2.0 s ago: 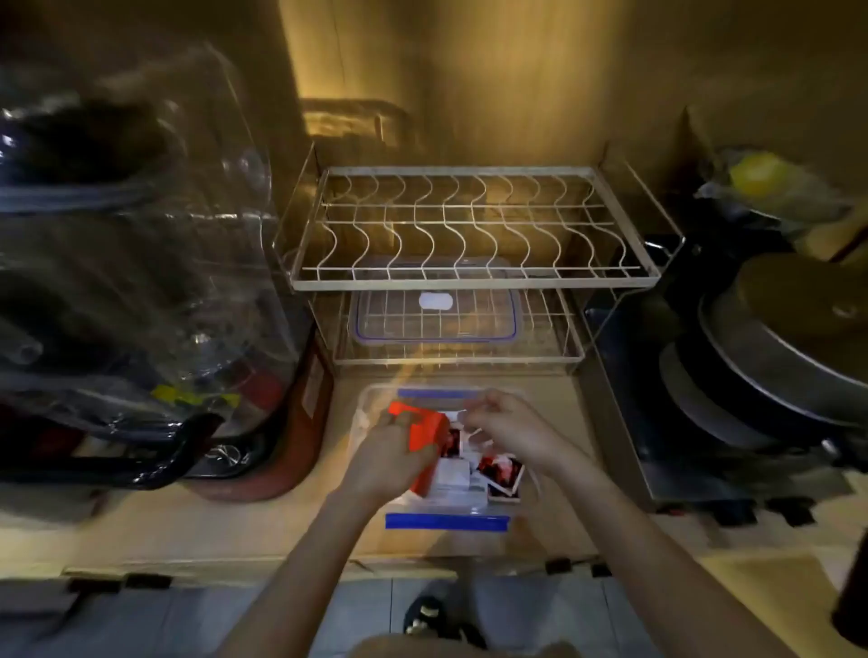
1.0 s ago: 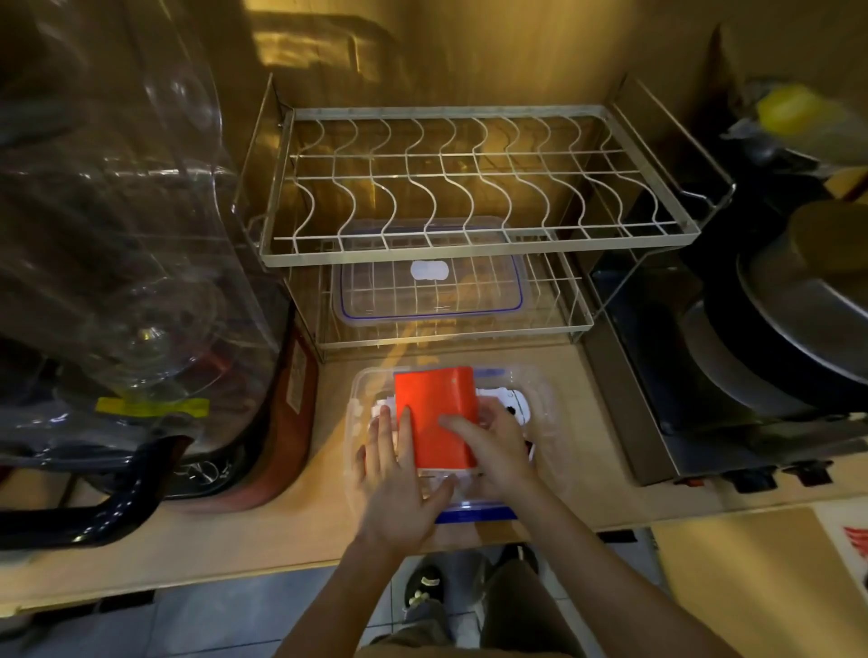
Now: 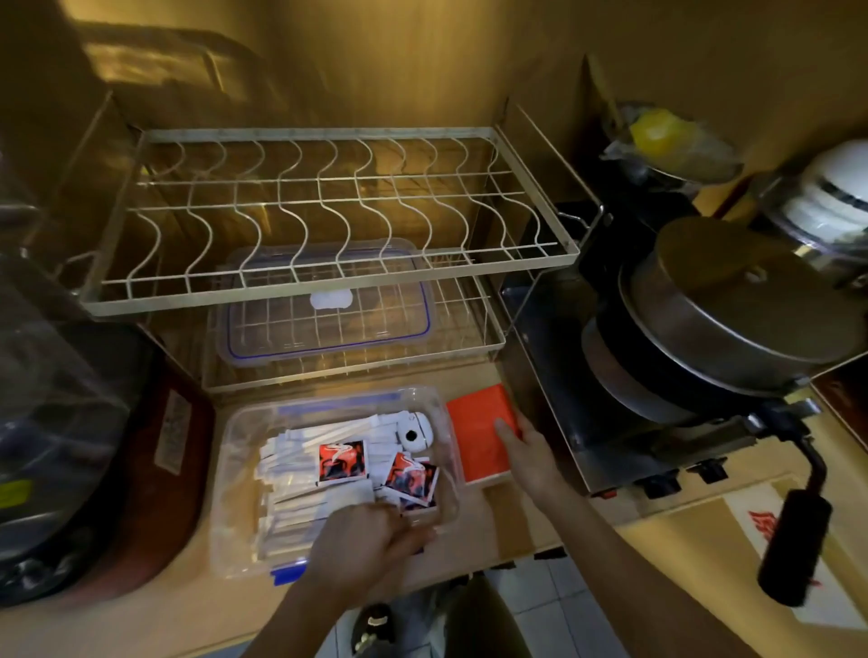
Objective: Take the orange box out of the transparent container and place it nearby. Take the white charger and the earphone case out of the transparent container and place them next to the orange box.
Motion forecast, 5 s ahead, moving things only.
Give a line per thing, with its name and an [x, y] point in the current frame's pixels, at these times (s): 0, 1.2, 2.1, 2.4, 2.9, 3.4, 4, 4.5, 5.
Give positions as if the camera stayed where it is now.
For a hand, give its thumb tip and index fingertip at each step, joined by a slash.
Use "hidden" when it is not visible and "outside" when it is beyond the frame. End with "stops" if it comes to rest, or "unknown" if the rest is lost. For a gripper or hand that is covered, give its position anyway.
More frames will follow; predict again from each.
orange box: [483, 431] [468, 454] stops
white charger: [350, 495] [343, 497] [407, 415] [485, 414] stops
white earphone case: [414, 431] [414, 431] [414, 431] [414, 431] [414, 431] [414, 422] [414, 411] [479, 466] [481, 462]
left hand: [432, 532]/[413, 526] [327, 496]/[328, 492] [332, 514]/[321, 489] [335, 516]/[326, 503] [353, 495]/[349, 495] [357, 498]/[348, 496] [358, 496]/[350, 501] [358, 497]/[352, 495] [354, 502]/[354, 515]
right hand: [495, 419]/[499, 415] [361, 505]/[353, 468] [404, 435]/[417, 396] [478, 429]/[498, 405] [420, 417]/[416, 401] [412, 445]/[415, 406] [405, 426]/[422, 381] [483, 490]/[487, 441] [486, 485]/[493, 455]

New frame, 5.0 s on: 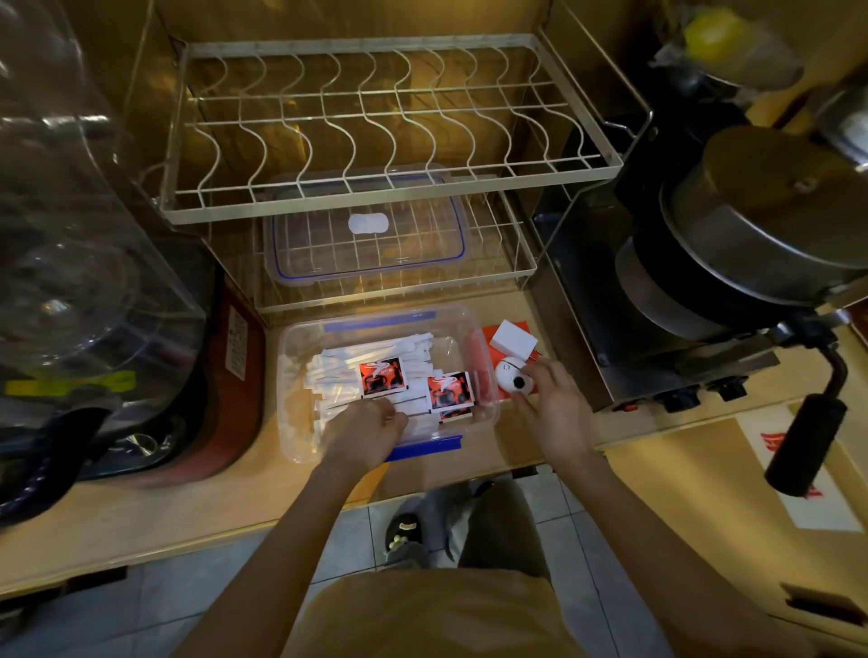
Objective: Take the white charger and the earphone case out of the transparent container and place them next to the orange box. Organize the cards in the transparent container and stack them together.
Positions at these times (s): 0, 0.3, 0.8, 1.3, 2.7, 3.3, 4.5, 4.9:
red and black picture card: [382, 376] [382, 376] [389, 375] [374, 391] [393, 391] [397, 395] hidden hidden
red and black picture cards: [450, 391] [450, 391] [431, 388] [426, 391] [420, 350] [408, 380] [430, 400] [452, 413]
left hand: [398, 407]/[397, 420] [380, 394]/[387, 387] [381, 388]/[387, 367] [372, 393]/[375, 371] [390, 393]/[391, 389] [393, 383]/[409, 380] [412, 387]/[417, 376] [439, 392]/[445, 382]
right hand: [517, 397]/[523, 371] [475, 371]/[469, 353] [451, 396]/[440, 364] [444, 394]/[430, 383] [423, 348]/[417, 348] [407, 382]/[409, 368] [448, 385]/[445, 355] [476, 386]/[481, 375]

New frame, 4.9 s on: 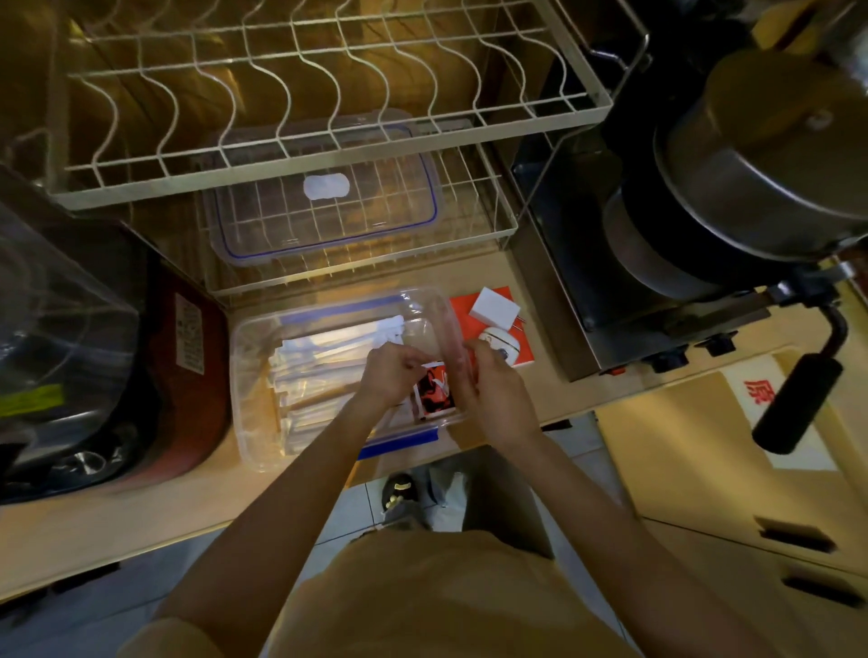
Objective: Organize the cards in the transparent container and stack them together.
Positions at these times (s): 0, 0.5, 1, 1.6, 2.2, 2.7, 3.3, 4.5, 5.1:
red and black picture cards: [434, 389] [431, 392] [430, 392] [423, 398] [416, 404] stops
bunch of white paper-wrapped straws: [336, 380] [336, 380] [336, 380] [329, 370] [327, 375] [317, 387] [328, 401] [362, 416] [362, 418]
left hand: [419, 369]/[425, 356] [419, 384]/[427, 382] [412, 379]/[424, 372] [378, 424]/[389, 393] [347, 399]/[349, 395] [285, 403]/[277, 380] [266, 409]/[236, 379] [326, 401]/[321, 425] [335, 405]/[336, 407]
right hand: [456, 363]/[461, 350] [456, 367]/[459, 355] [455, 366]/[460, 354] [399, 392]/[388, 390] [386, 353]/[366, 334] [329, 391]/[332, 335] [343, 369]/[332, 360] [376, 366]/[387, 384] [366, 369]/[377, 394]

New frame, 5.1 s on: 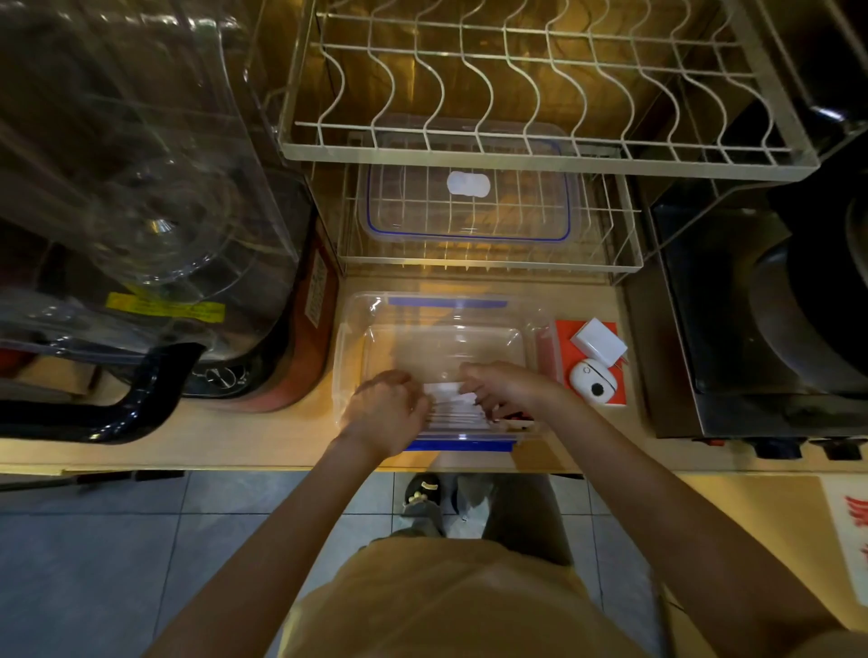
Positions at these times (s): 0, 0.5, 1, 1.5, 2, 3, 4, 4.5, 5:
bunch of white paper-wrapped straws: [450, 411] [450, 409] [448, 408] [447, 409] [445, 412] [448, 414] [434, 418] [456, 412] [431, 401]
left hand: [424, 391]/[419, 393] [424, 390]/[422, 396] [425, 389]/[425, 393] [425, 393]/[421, 392] [423, 390]/[420, 390] [424, 388]/[422, 400] [433, 381]/[418, 416] [441, 397]/[439, 392] [581, 368]/[591, 321]
right hand: [460, 365]/[459, 391] [474, 374]/[480, 411] [481, 363]/[477, 390] [474, 370]/[471, 383] [478, 352]/[484, 401] [471, 359]/[471, 396] [433, 411]/[425, 394] [549, 380]/[537, 368] [583, 399]/[623, 357]

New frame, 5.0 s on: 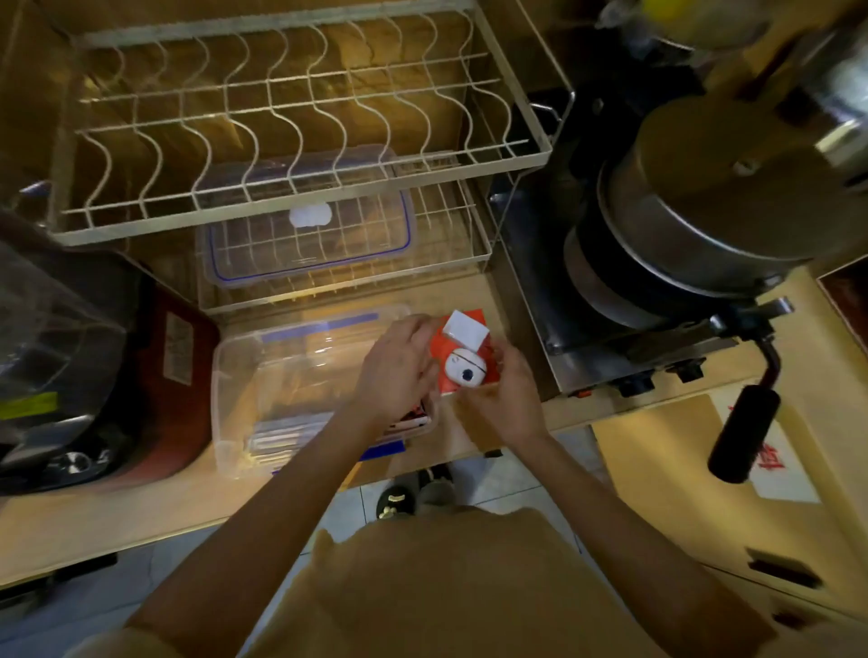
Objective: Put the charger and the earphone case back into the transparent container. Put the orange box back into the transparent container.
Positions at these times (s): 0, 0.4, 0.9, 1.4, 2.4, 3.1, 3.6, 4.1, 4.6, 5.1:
orange box: [462, 350] [462, 350] [462, 350] [462, 350] [462, 350] [462, 350] [462, 350] [462, 350] [470, 354] [485, 317]
white charger: [465, 330] [473, 335] [456, 315] [358, 368] [355, 358] [364, 352] stops
white earphone case: [465, 368] [468, 368] [475, 365] [401, 330] [374, 349] [395, 341] stops
left hand: [438, 362]/[440, 316] [461, 339]/[473, 298] [447, 327]/[451, 297] [345, 373]/[355, 343] [345, 368]/[337, 350] [358, 370]/[362, 352] [371, 372]/[361, 345] [422, 322]/[420, 303] [479, 328]/[461, 299] [487, 290]/[471, 251]
right hand: [452, 387]/[483, 340] [449, 381]/[477, 346] [469, 379]/[486, 344] [402, 345]/[399, 301] [386, 354]/[386, 330] [373, 375]/[379, 341] [381, 379]/[384, 347] [485, 334]/[487, 322] [487, 366]/[474, 375] [498, 322]/[495, 322]

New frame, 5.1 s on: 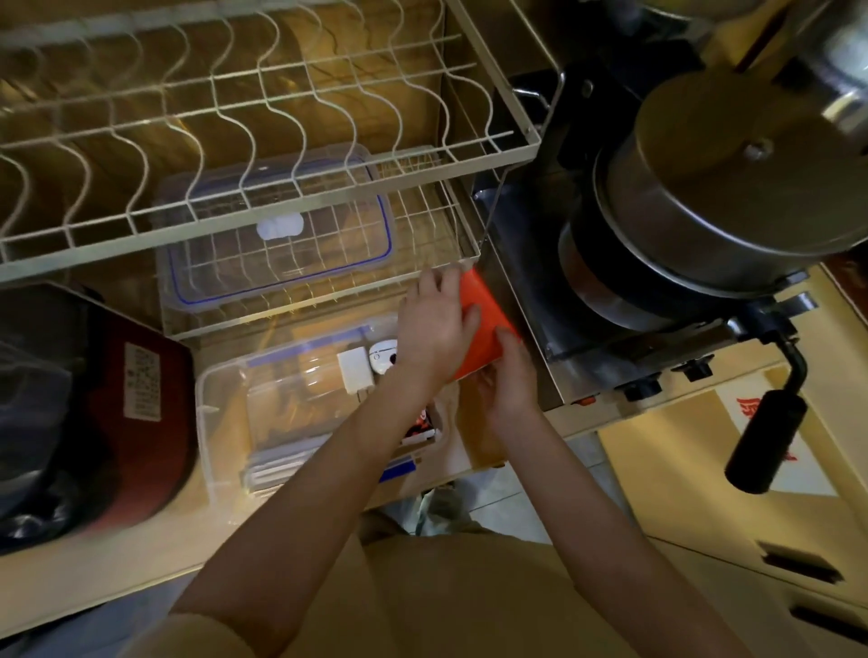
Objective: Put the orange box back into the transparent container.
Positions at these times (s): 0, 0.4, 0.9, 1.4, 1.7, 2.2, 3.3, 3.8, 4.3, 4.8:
orange box: [477, 326] [339, 336] [279, 401] [284, 400] [286, 400] [285, 407] [275, 411] stops
red and black picture cards: [419, 425] [419, 425] [419, 425] [419, 425] [419, 425] [419, 425] hidden [391, 423] [402, 426] [400, 426]
bunch of white paper-wrapped straws: [290, 465] [290, 465] [290, 465] [290, 465] [290, 465] [290, 465] [328, 464] [331, 463] [336, 460] [336, 458]
left hand: [478, 298]/[458, 256] [330, 348]/[272, 321] [263, 414]/[202, 395] [287, 423]/[215, 396] [284, 419]/[228, 392] [283, 421]/[259, 382] [333, 446]/[326, 469] [339, 438]/[338, 444] stops
right hand: [491, 331]/[488, 330] [371, 318]/[381, 296] [313, 394]/[309, 370] [302, 403]/[309, 381] [306, 398]/[318, 383] [351, 442]/[354, 431] [381, 425]/[365, 430] [406, 414]/[393, 410] [404, 402]/[392, 409] [403, 396]/[388, 401]

